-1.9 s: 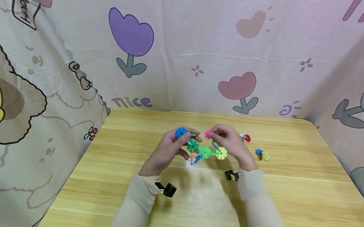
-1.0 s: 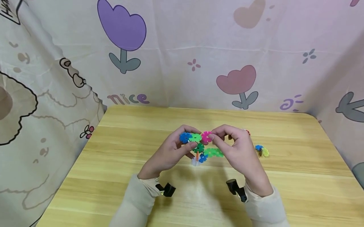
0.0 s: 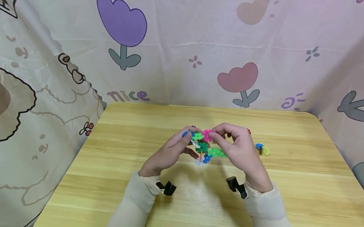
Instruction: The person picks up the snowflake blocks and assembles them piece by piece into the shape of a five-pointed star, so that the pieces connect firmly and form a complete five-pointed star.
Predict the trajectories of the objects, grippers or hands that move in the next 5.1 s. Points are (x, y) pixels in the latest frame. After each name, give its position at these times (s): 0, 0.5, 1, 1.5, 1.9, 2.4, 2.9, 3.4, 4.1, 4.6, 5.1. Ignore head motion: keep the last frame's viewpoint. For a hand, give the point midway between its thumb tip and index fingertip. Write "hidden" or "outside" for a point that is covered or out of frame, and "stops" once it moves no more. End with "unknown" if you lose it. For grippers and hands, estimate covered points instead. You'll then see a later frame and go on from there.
multicolored snowflake block assembly: (202, 149) (204, 150) (205, 150) (208, 156) (204, 158) (202, 161) stops
pink snowflake block: (208, 135) (209, 137) (210, 137) (208, 141) (204, 143) (203, 145) stops
blue, yellow and brown snowflake cluster: (262, 149) (262, 149) (262, 149) (262, 149) (262, 149) (262, 149) (262, 150) (260, 149) (220, 131) (212, 136) (210, 135)
left hand: (195, 135) (198, 137) (199, 137) (202, 140) (199, 143) (197, 144) (198, 146) (199, 146) (201, 153) stops
right hand: (207, 138) (208, 139) (208, 139) (207, 141) (217, 138) (273, 138) (260, 146) (256, 149) (215, 136) (211, 136) (208, 139)

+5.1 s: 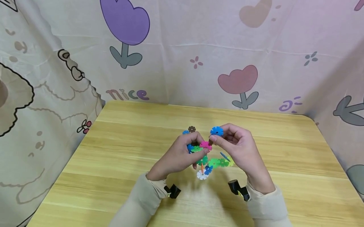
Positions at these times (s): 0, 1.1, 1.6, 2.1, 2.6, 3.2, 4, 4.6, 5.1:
multicolored snowflake block assembly: (205, 161) (203, 159) (204, 158) (205, 158) (206, 159) (201, 147) (204, 149) stops
pink snowflake block: (206, 146) (205, 144) (206, 144) (207, 145) (207, 146) (196, 133) (197, 139) stops
blue, yellow and brown snowflake cluster: (216, 134) (209, 136) (210, 135) (214, 137) (214, 135) (204, 122) (198, 126) stops
left hand: (203, 153) (203, 152) (204, 152) (206, 153) (206, 152) (197, 139) (197, 135) (195, 135) (194, 133)
right hand: (210, 139) (214, 135) (213, 138) (215, 143) (213, 139) (234, 128) (220, 134) (224, 134) (252, 126)

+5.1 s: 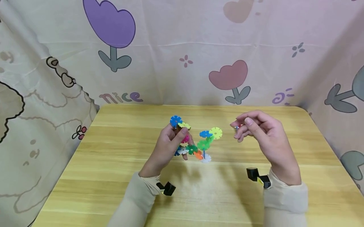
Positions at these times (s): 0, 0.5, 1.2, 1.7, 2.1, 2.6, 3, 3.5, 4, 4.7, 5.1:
multicolored snowflake block assembly: (194, 148) (192, 147) (185, 144) (177, 141) (182, 144) (188, 148) (189, 149) (188, 150) (188, 150) (192, 152) (193, 152)
pink snowflake block: (185, 138) (183, 138) (175, 134) (168, 132) (173, 134) (180, 139) (183, 139) (182, 140) (183, 141) (188, 141) (188, 141)
blue, yellow and brown snowflake cluster: (179, 124) (178, 124) (171, 121) (164, 119) (170, 121) (178, 125) (180, 126) (180, 127) (181, 127) stops
brown snowflake block: (184, 128) (184, 128) (184, 128) (188, 124) (188, 128) (211, 116) (199, 128) (194, 129) (192, 132) (195, 134) (195, 133)
left hand: (184, 132) (181, 130) (172, 126) (164, 123) (170, 127) (179, 131) (180, 132) (180, 132) (183, 131) (188, 130) (189, 130)
right hand: (240, 121) (241, 118) (204, 126) (181, 129) (185, 130) (207, 120) (199, 128) (194, 132) stops

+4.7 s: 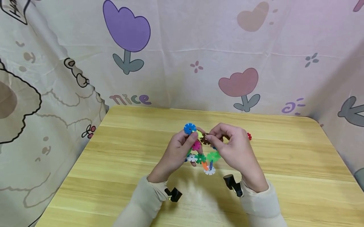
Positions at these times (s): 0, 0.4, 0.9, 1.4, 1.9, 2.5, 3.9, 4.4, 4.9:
multicolored snowflake block assembly: (201, 157) (202, 157) (203, 157) (201, 156) (202, 153) (208, 153) (204, 156) (206, 161) (207, 161)
pink snowflake block: (197, 146) (197, 145) (199, 145) (195, 144) (194, 144) (197, 149) (196, 151) (199, 158) (198, 156)
blue, yellow and brown snowflake cluster: (193, 132) (193, 131) (193, 132) (191, 131) (188, 132) (188, 139) (186, 139) (190, 142) (190, 143)
white, red and blue snowflake cluster: (249, 136) (249, 136) (249, 136) (249, 136) (249, 136) (249, 136) (249, 136) (243, 137) (235, 126)
left hand: (197, 134) (198, 134) (199, 135) (197, 132) (194, 132) (196, 137) (198, 141) (202, 146) (202, 146)
right hand: (204, 139) (204, 137) (204, 137) (202, 136) (211, 130) (210, 136) (250, 132) (246, 135) (239, 126)

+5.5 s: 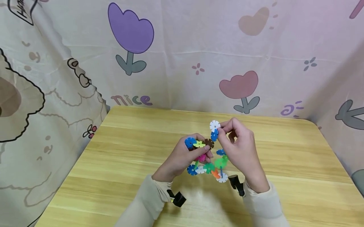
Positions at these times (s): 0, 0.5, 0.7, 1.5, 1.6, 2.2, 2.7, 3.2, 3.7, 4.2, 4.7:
white, red and blue snowflake cluster: (215, 131) (216, 131) (216, 130) (214, 132) (214, 133) (217, 131) (217, 132) (221, 135) stops
right hand: (218, 133) (221, 137) (221, 137) (218, 135) (216, 132) (220, 141) (219, 144) (215, 138) (215, 142) (214, 143) (212, 142)

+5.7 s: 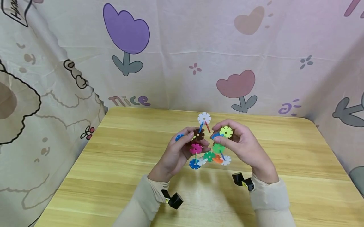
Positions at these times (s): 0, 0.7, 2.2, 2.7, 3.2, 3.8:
multicolored snowflake block assembly: (207, 150) (209, 153) (197, 149) (197, 149) (198, 150) (200, 152)
pink snowflake block: (196, 149) (200, 157) (188, 154) (188, 155) (189, 155) (191, 157)
blue, yellow and brown snowflake cluster: (183, 138) (190, 150) (178, 150) (178, 150) (179, 151) (183, 152)
white, red and blue snowflake cluster: (204, 122) (196, 131) (184, 126) (184, 126) (185, 126) (189, 128)
left hand: (195, 134) (200, 140) (185, 132) (185, 133) (186, 134) (190, 133)
right hand: (212, 136) (208, 136) (200, 140) unknown

